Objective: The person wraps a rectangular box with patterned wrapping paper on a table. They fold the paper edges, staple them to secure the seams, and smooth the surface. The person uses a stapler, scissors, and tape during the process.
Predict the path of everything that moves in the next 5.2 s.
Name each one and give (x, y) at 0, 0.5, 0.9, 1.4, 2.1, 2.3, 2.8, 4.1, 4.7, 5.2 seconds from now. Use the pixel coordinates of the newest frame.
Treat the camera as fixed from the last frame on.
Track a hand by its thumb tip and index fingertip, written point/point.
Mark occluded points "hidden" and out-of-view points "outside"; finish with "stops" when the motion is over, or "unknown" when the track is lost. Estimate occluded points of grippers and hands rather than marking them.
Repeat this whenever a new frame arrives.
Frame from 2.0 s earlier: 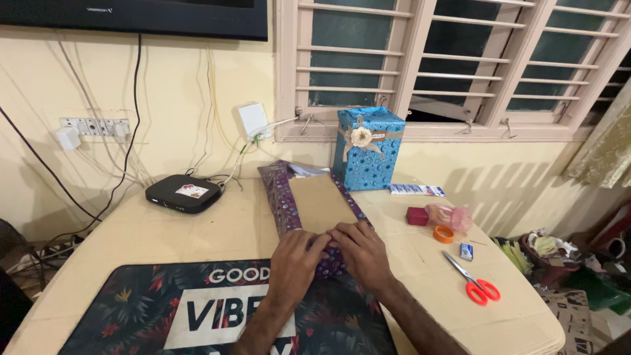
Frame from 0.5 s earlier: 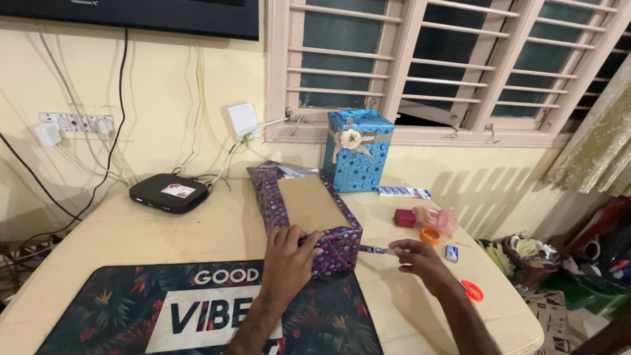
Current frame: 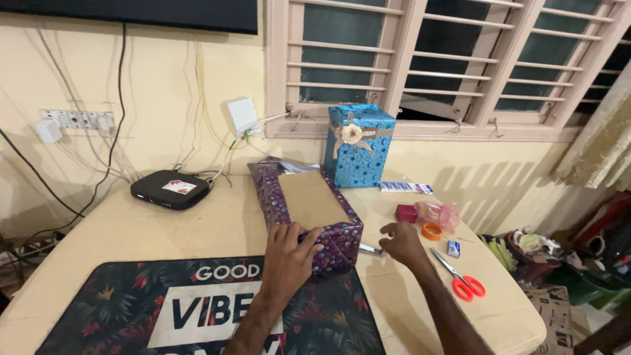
pink and silver stapler: (371, 249) (366, 247) (383, 234) (342, 233) (339, 235) (335, 235) (333, 237) (348, 247) (330, 238) (324, 237)
left hand: (321, 245)/(320, 228) (322, 245)/(322, 228) (321, 245)/(322, 228) (321, 245)/(321, 227) (319, 243)/(318, 226) (320, 244)/(319, 227) (320, 241)/(311, 212) (319, 243)/(318, 228) stops
right hand: (381, 240)/(382, 229) (369, 255)/(365, 245) (390, 233)/(392, 207) (336, 238)/(331, 222) (331, 238)/(331, 222) (328, 242)/(327, 224) (328, 245)/(327, 225) (346, 258)/(342, 239) (335, 241)/(327, 226) (335, 241)/(326, 230)

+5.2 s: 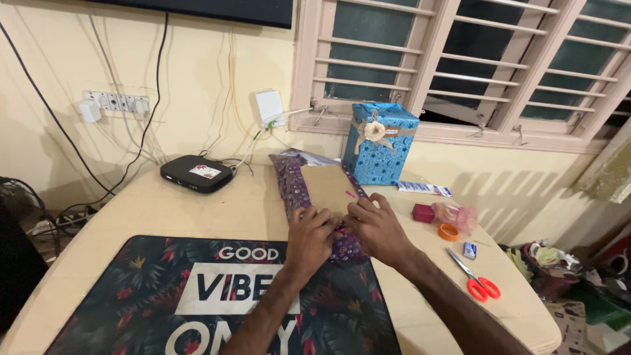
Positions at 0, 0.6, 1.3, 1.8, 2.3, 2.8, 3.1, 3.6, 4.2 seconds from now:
pink and silver stapler: (344, 227) (375, 248) (356, 239) (354, 234) (359, 234) (357, 235) (376, 245) (381, 264) (382, 267)
left hand: (339, 233)/(340, 219) (337, 241)/(331, 216) (336, 238)/(333, 217) (340, 244)/(333, 216) (343, 246)/(332, 216) (343, 246)/(332, 216) (344, 257)/(332, 215) (372, 275)/(363, 251) (378, 280)/(366, 266)
right hand: (355, 232)/(347, 221) (372, 259)/(372, 244) (350, 250)/(355, 231) (353, 242)/(350, 215) (355, 246)/(349, 216) (354, 245)/(348, 216) (365, 255)/(363, 228) (387, 276)/(386, 267) (379, 272)/(391, 266)

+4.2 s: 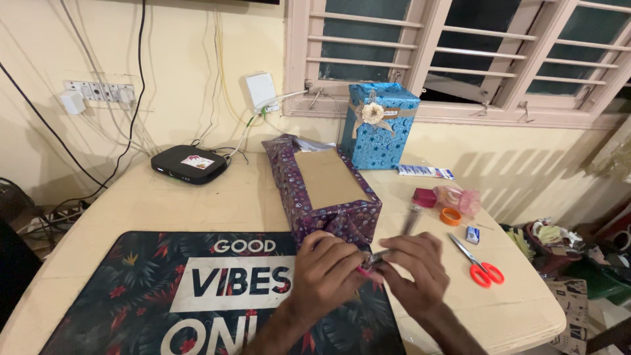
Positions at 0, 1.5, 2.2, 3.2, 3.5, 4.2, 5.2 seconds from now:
pink and silver stapler: (380, 258) (371, 248) (356, 244) (374, 261) (373, 262) (367, 257) (350, 270)
small blue and white staple box: (472, 235) (472, 235) (472, 235) (472, 235) (472, 235) (472, 235) (477, 222)
left hand: (376, 272)/(362, 258) (369, 245)/(368, 234) (334, 222)/(344, 225) (375, 274)/(369, 261) (375, 273)/(367, 259) (364, 262)/(364, 250) (356, 274)/(354, 261)
right hand: (377, 262)/(389, 256) (403, 244)/(397, 230) (374, 279)/(374, 259) (377, 269)/(374, 255) (376, 266)/(369, 259) (369, 268)/(365, 259) (465, 227)/(475, 216)

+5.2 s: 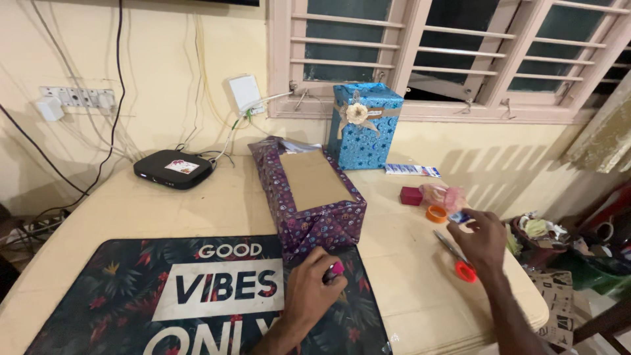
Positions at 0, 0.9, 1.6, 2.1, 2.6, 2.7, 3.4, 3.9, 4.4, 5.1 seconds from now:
pink and silver stapler: (333, 271) (335, 274) (333, 296) stops
small blue and white staple box: (458, 217) (344, 257) (329, 261) (327, 249) (333, 251) (332, 250) (335, 264) (320, 267) (324, 269) (326, 266)
left hand: (340, 274)/(338, 261) (340, 282)/(335, 255) (335, 247)/(332, 239) (332, 240)/(336, 239) (340, 246)/(341, 244) (341, 246)/(342, 245) (345, 262)/(350, 268) (330, 252)/(324, 273) (328, 251)/(329, 273) (327, 247)/(332, 267)
right hand: (448, 222)/(458, 211) (347, 268)/(343, 243) (336, 274)/(336, 242) (335, 263)/(335, 230) (343, 263)/(342, 231) (342, 264)/(341, 230) (356, 248)/(352, 244) (342, 272)/(336, 266) (348, 266)/(346, 265) (352, 252)/(347, 257)

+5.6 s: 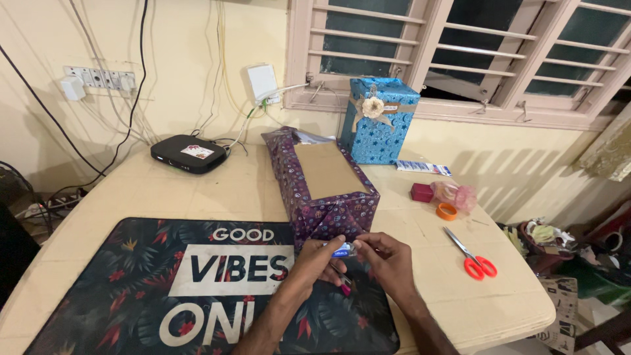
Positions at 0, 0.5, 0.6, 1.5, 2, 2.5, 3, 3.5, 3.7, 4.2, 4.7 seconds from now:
left hand: (341, 237)/(347, 256) (340, 236)/(347, 255) (340, 236)/(347, 255) (343, 236)/(349, 256) (342, 234)/(348, 254) (342, 236)/(349, 250) (339, 235)/(351, 249) (343, 239)/(352, 250) (345, 241)/(351, 253) (348, 244)/(355, 252) (343, 237)/(351, 243)
right hand: (359, 243)/(357, 237) (354, 249)/(355, 238) (356, 248)/(355, 238) (359, 244)/(359, 240) (376, 232)/(371, 233) (367, 239)/(365, 229) (359, 246)/(357, 238) (361, 245)/(360, 243) (362, 248)/(359, 244) (360, 249)/(358, 241) (364, 247)/(370, 220)

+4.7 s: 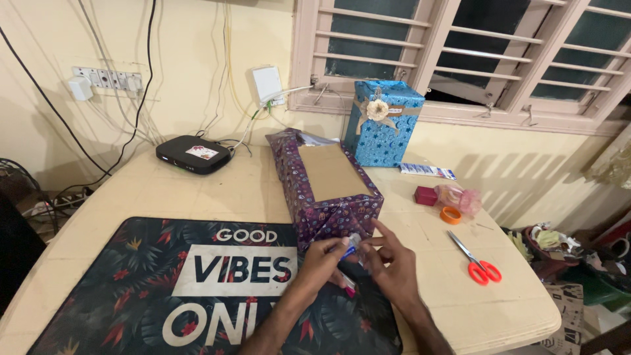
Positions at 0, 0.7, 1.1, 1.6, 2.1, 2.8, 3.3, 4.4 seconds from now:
pink and silver stapler: (348, 285) (348, 285) (348, 285) (348, 285) (348, 285) (346, 276) (348, 273) (330, 237)
small blue and white staple box: (350, 248) (350, 253) (348, 252) (350, 246) (359, 255) (439, 237) (442, 242) (442, 242)
left hand: (346, 239)/(354, 245) (348, 245)/(357, 247) (346, 244)/(355, 241) (353, 267)/(351, 230) (356, 267)/(355, 241) (341, 253)/(343, 245) (337, 258)/(337, 253) (323, 234)/(303, 225)
right hand: (368, 250)/(374, 223) (360, 252)/(356, 242) (359, 254)/(354, 247) (356, 260)/(354, 236) (355, 275)/(361, 243) (426, 246)/(448, 235) (356, 268)/(359, 261) (362, 256)/(358, 255)

